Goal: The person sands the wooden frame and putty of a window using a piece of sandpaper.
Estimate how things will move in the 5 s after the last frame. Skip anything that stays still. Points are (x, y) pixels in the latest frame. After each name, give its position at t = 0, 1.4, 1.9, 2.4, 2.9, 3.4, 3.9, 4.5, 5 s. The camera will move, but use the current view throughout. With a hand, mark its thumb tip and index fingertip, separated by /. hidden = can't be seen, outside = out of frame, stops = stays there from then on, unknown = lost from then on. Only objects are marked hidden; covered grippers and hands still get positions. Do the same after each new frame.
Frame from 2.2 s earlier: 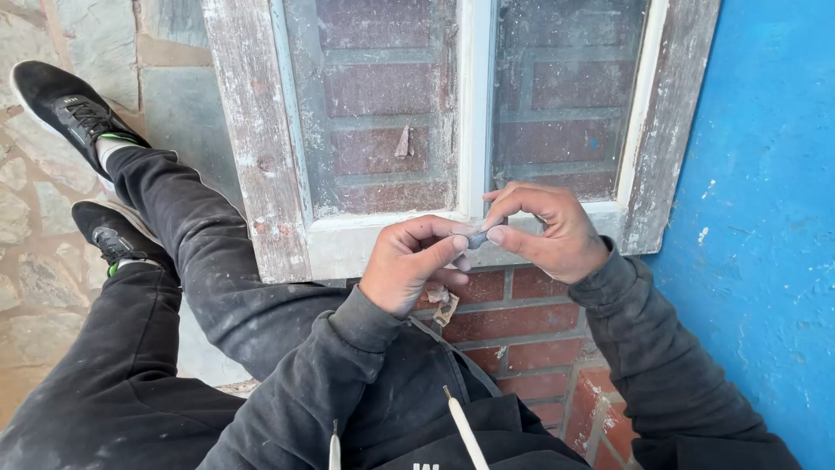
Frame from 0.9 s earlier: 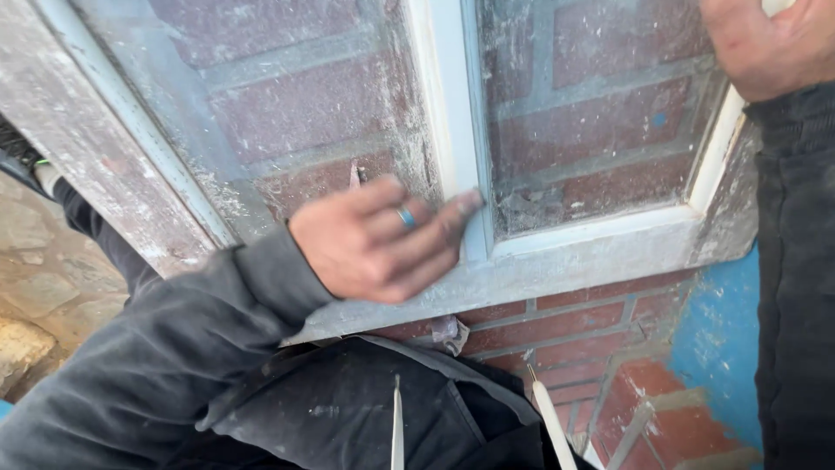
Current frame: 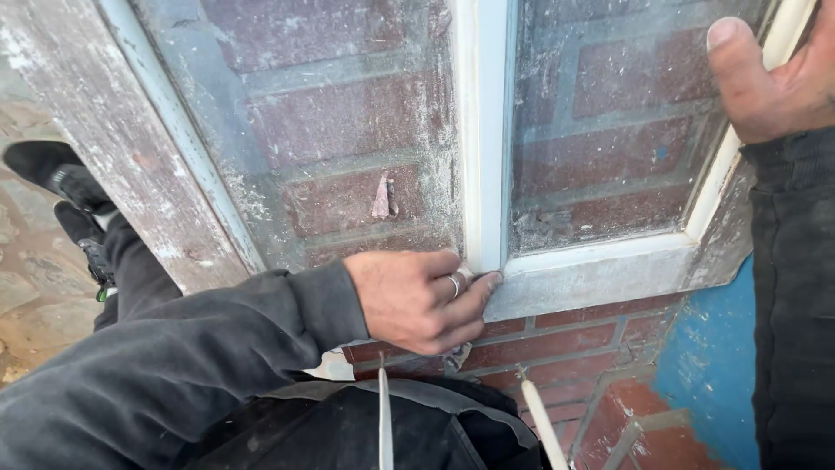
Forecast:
small folded gray sandpaper: (497, 278) (497, 242) (510, 45) (503, 189) (501, 237) (497, 86) (498, 134) (503, 78) (513, 101)
left hand: (447, 278)/(463, 264) (460, 236)/(469, 224) (461, 129)/(489, 107) (460, 207)/(459, 198) (466, 262)/(472, 238) (460, 133)/(472, 107) (458, 163)/(478, 134) (471, 101)/(499, 65) (480, 93)/(509, 51)
right hand: (739, 65)/(768, 21) (720, 40)/outside (741, 61)/outside (718, 48)/outside (726, 40)/outside (718, 47)/outside (726, 22)/outside (708, 43)/outside (706, 36)/outside

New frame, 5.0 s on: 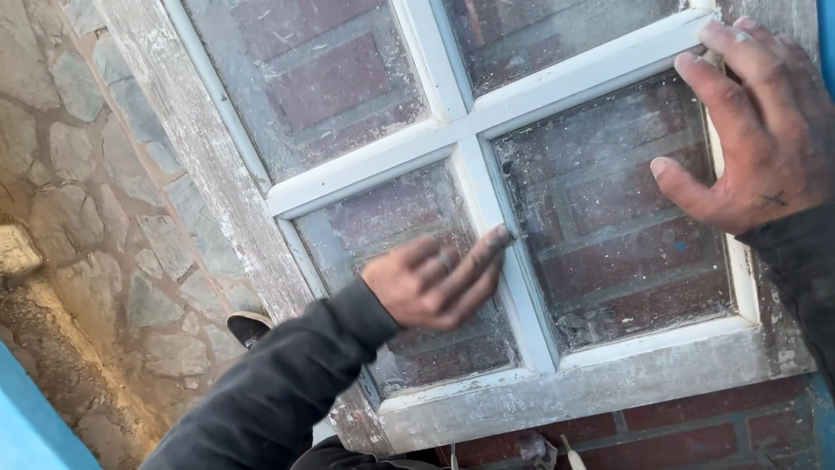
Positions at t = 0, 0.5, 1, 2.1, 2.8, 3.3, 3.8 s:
small folded gray sandpaper: (506, 235) (500, 213) (504, 219) (515, 248) (469, 142) (485, 199) (533, 325)
left hand: (483, 233)/(494, 207) (467, 224)/(476, 204) (477, 239)/(482, 215) (479, 256)/(493, 234) (465, 210)/(484, 186) (466, 236)/(478, 221) (491, 312)/(501, 305)
right hand: (666, 153)/(693, 60) (671, 155)/(694, 59) (666, 151)/(691, 60) (673, 159)/(698, 68) (671, 155)/(692, 68) (669, 162)/(688, 77) (672, 156)/(702, 83)

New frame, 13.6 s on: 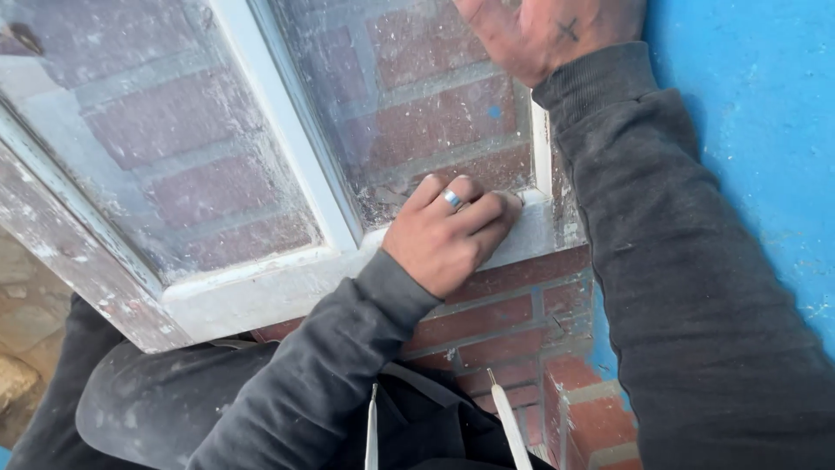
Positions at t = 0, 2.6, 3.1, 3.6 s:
right hand: (557, 49)/(582, 41) (268, 75)/outside (353, 265)/(341, 201) (345, 263)/(343, 188)

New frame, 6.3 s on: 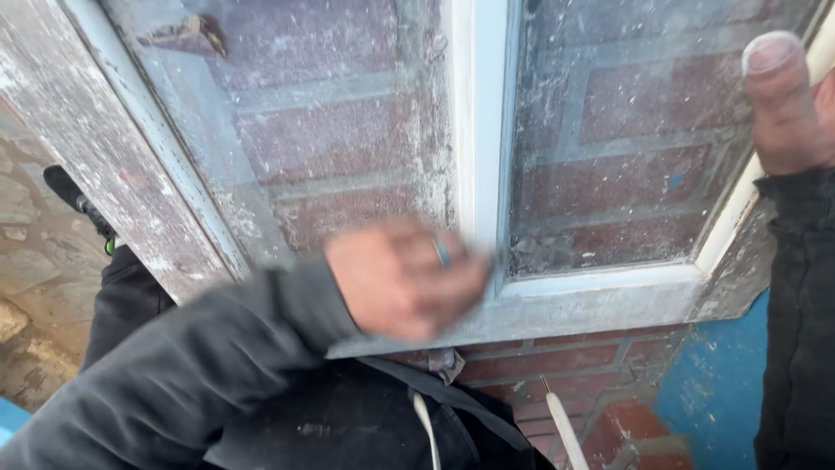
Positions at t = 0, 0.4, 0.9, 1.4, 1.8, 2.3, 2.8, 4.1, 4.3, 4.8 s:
small folded gray sandpaper: (492, 261) (494, 303) (488, 242) (487, 169) (491, 284) (486, 128) (493, 229) (490, 138) (490, 240) outside
left hand: (451, 282)/(479, 255) (452, 292)/(482, 266) (444, 294)/(477, 272) (449, 256)/(475, 228) (460, 266)/(480, 245) (450, 236)/(485, 207) (465, 247)/(486, 211) (464, 245)/(486, 211) (474, 235)/(493, 195) (478, 89)/(508, 51)
right hand: (767, 78)/(779, 63) (747, 82)/(790, 45) (760, 77)/(786, 44) (736, 85)/(797, 4) (723, 85)/outside (719, 76)/outside (728, 62)/outside (744, 53)/outside (753, 40)/outside (789, 32)/outside

